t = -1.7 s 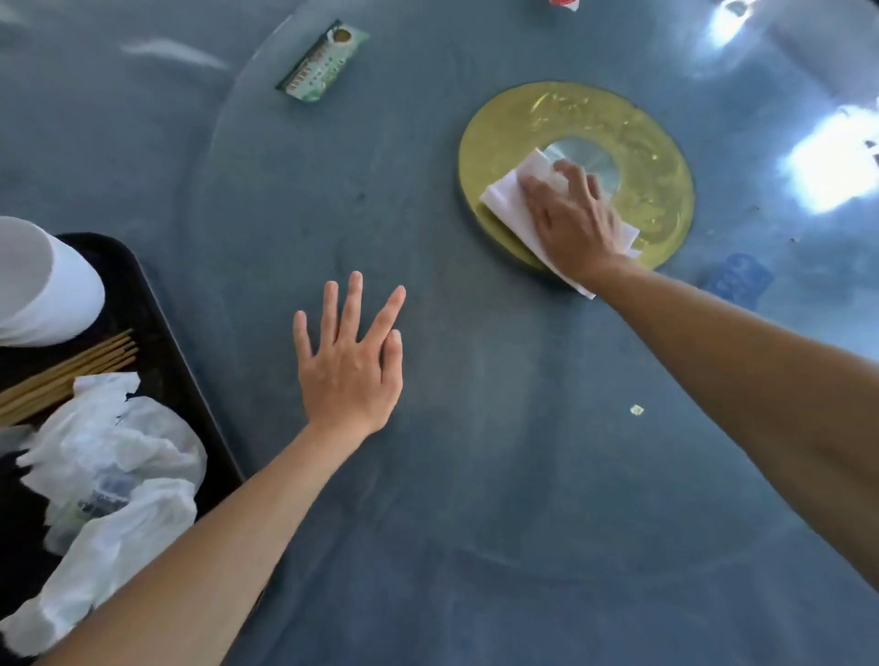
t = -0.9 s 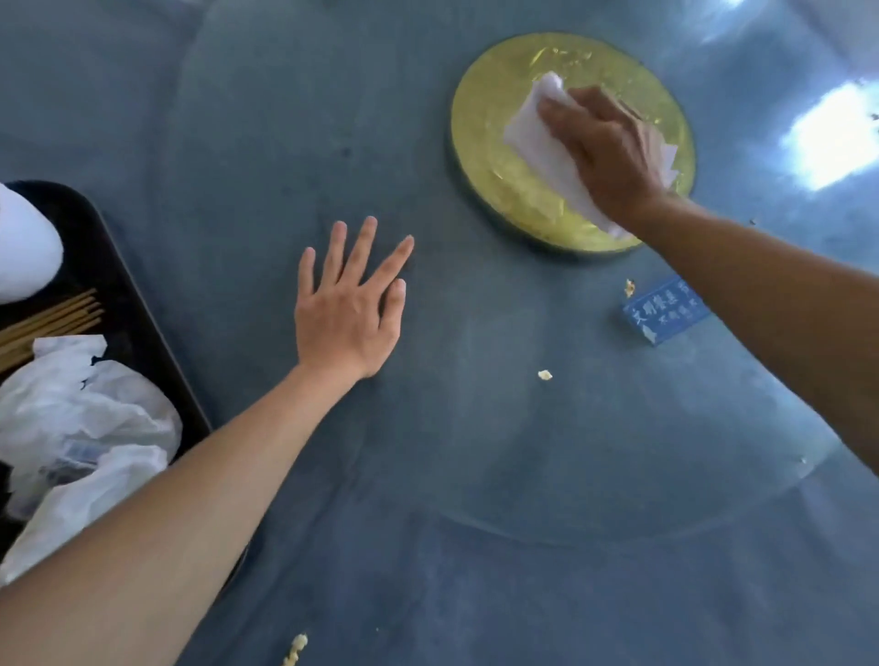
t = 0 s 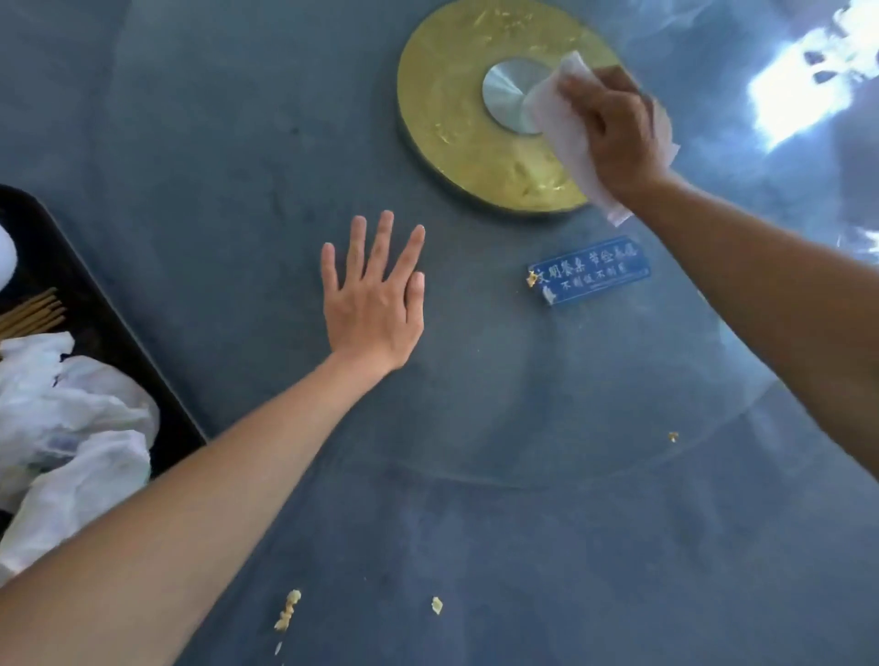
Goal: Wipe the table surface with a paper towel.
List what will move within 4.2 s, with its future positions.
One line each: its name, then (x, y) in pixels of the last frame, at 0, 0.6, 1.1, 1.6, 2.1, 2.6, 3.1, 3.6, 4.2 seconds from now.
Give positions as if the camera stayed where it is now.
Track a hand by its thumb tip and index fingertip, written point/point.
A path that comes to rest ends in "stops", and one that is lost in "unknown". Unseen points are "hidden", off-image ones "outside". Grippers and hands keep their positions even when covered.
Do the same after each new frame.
white folded paper towel: (591, 137) (466, 488) (571, 140) (466, 468) (629, 164) (447, 504) (577, 172) (475, 434) (560, 198)
glass turntable with gold center: (522, 96) (524, 98) (527, 94) (526, 102) (531, 98) (535, 102) (538, 94) (543, 99) (544, 99)
left hand: (413, 275)/(415, 231) (373, 241)/(386, 202) (403, 246)/(409, 208) (373, 225)/(386, 190) (429, 261)/(440, 222) (387, 241)/(408, 206) (400, 267)/(410, 227) (356, 234)/(366, 186) (401, 276)/(406, 236)
right hand: (576, 87)/(567, 73) (473, 483)/(417, 488) (545, 111)/(528, 101) (484, 440)/(416, 447) (605, 122)/(589, 110) (454, 496)/(395, 516) (550, 148)/(529, 144) (493, 421)/(430, 429) (536, 177)/(509, 174)

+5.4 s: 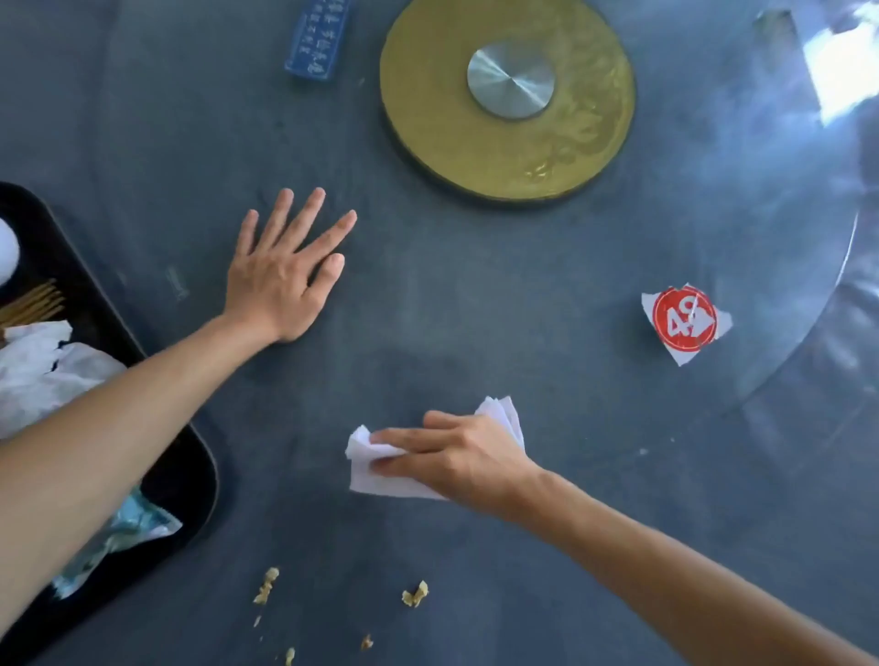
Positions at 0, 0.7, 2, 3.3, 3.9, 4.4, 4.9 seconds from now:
white folded paper towel: (431, 453) (445, 405) (608, 253) (409, 492) (350, 571) outside (318, 655)
left hand: (334, 257)/(346, 215) (350, 246)/(359, 204) (357, 319)/(351, 271) (313, 464)/(353, 452) (244, 564)/(296, 544) outside (222, 651)/(241, 586)
right hand: (426, 448)/(385, 445) (449, 407)/(390, 391) (616, 211)/(609, 181) (474, 501)/(450, 464) (434, 581)/(387, 564) outside outside/(389, 619)

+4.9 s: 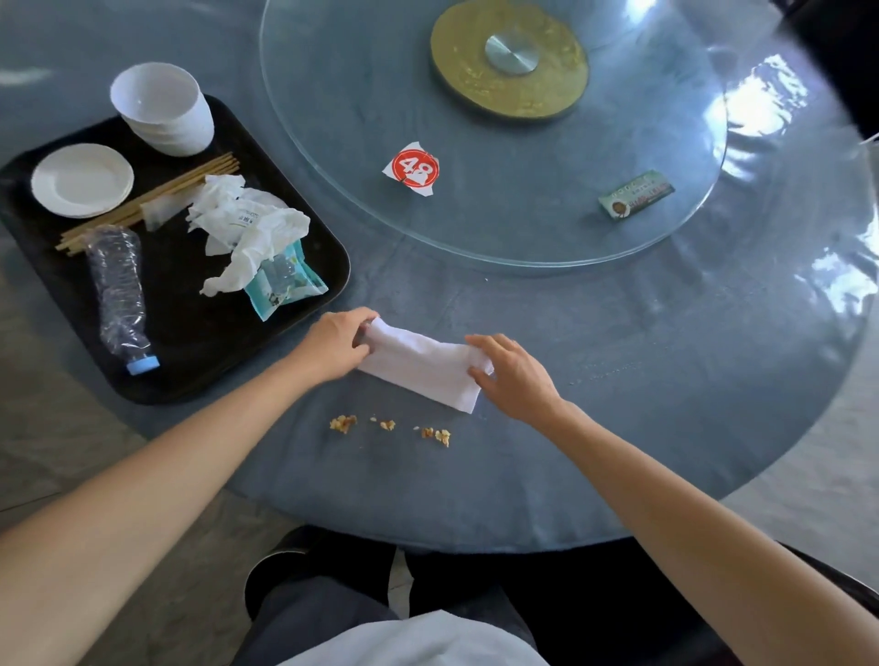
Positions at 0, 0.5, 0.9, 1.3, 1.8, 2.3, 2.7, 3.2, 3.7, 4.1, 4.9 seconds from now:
white folded paper towel: (423, 364) (423, 357) (423, 357) (423, 357) (423, 357) (423, 357) (423, 357) (423, 357) (423, 357) (417, 366) (397, 409)
small black trash bin with metal rim: (282, 579) (282, 579) (282, 579) (282, 579) (295, 593) (291, 608) outside outside (265, 614) (301, 570) (300, 564)
left hand: (366, 351)/(373, 320) (366, 461)/(361, 397) (241, 639)/(203, 578) outside/(209, 661) (289, 635)/(254, 634) (284, 661)/(254, 645) outside outside outside/(218, 661) (281, 642)/(252, 609) (281, 627)/(255, 605)
right hand: (472, 367)/(469, 337) (437, 468)/(449, 399) (300, 656)/(282, 584) (306, 630)/(301, 581) (335, 587)/(330, 553) (343, 595)/(319, 579) (330, 665)/(290, 641) outside/(278, 648) (391, 395)/(381, 375) (408, 368)/(388, 336) (396, 419)/(360, 390)

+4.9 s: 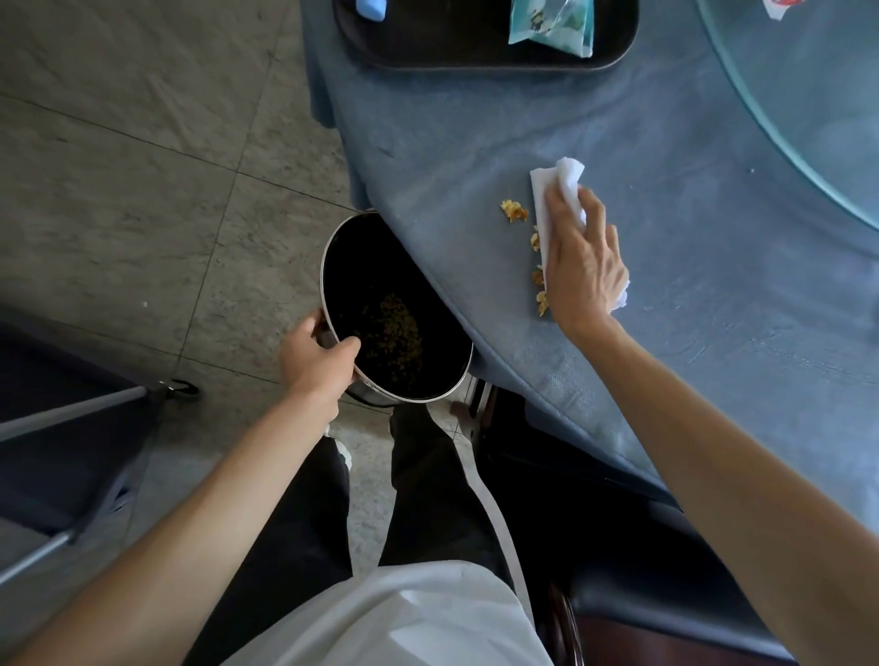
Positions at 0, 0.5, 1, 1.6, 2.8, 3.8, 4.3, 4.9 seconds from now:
white folded paper towel: (570, 236) (426, 290) (462, 265) (499, 242) (486, 251) stops
small black trash bin with metal rim: (394, 310) (376, 304) (386, 304) (388, 311) (347, 342) (356, 344) (347, 345) (347, 345)
left hand: (352, 347)/(341, 313) (340, 339)/(325, 313) (342, 346)/(327, 317) (340, 355)/(328, 328) (285, 399)/(269, 363) (315, 379)/(308, 356) (302, 363)/(285, 340) (318, 314)/(291, 240)
right hand: (563, 244)/(555, 187) (436, 303)/(405, 260) (470, 291)/(432, 227) (499, 256)/(465, 186) (396, 348)/(413, 320) (380, 355)/(372, 345) (345, 340)/(358, 321) (339, 310)/(370, 249)

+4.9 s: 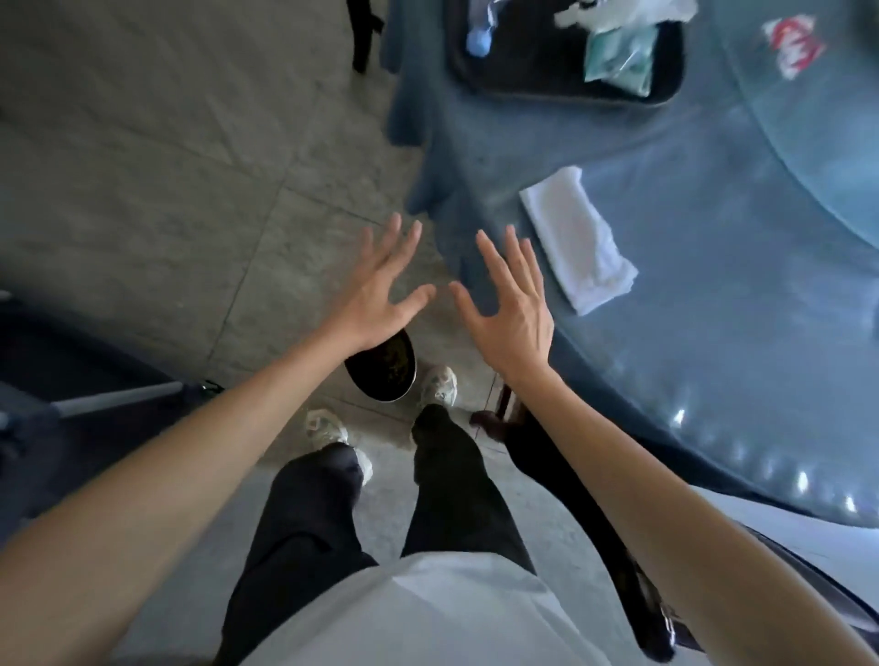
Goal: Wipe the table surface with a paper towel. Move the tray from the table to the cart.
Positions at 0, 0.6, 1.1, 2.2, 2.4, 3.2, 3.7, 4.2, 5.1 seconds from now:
white folded paper towel: (577, 240) (585, 240) (584, 244) outside outside outside outside outside outside
left hand: (431, 287)/(413, 223) (557, 201)/(539, 166) (561, 202)/(550, 194) outside outside outside outside outside outside
right hand: (458, 281)/(486, 231) (615, 269)/(664, 260) (615, 272)/(635, 277) outside outside outside outside outside outside

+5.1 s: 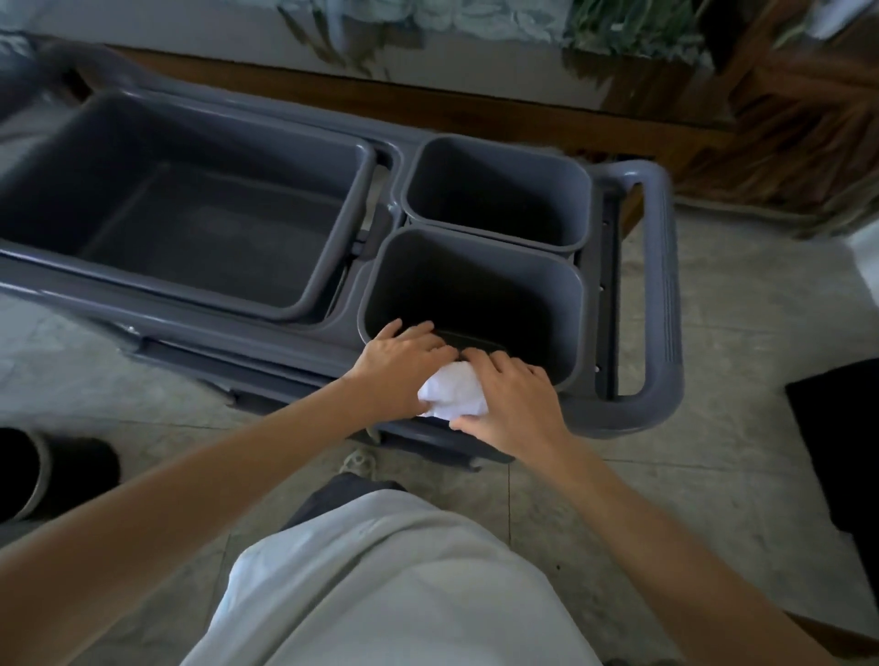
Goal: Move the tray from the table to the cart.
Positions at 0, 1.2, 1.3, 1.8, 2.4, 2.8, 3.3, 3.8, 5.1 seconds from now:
white folded paper towel: (452, 391) (441, 406) stops
left hand: (440, 403)/(460, 352) outside outside unknown
right hand: (446, 422)/(466, 355) outside outside outside outside outside outside outside outside

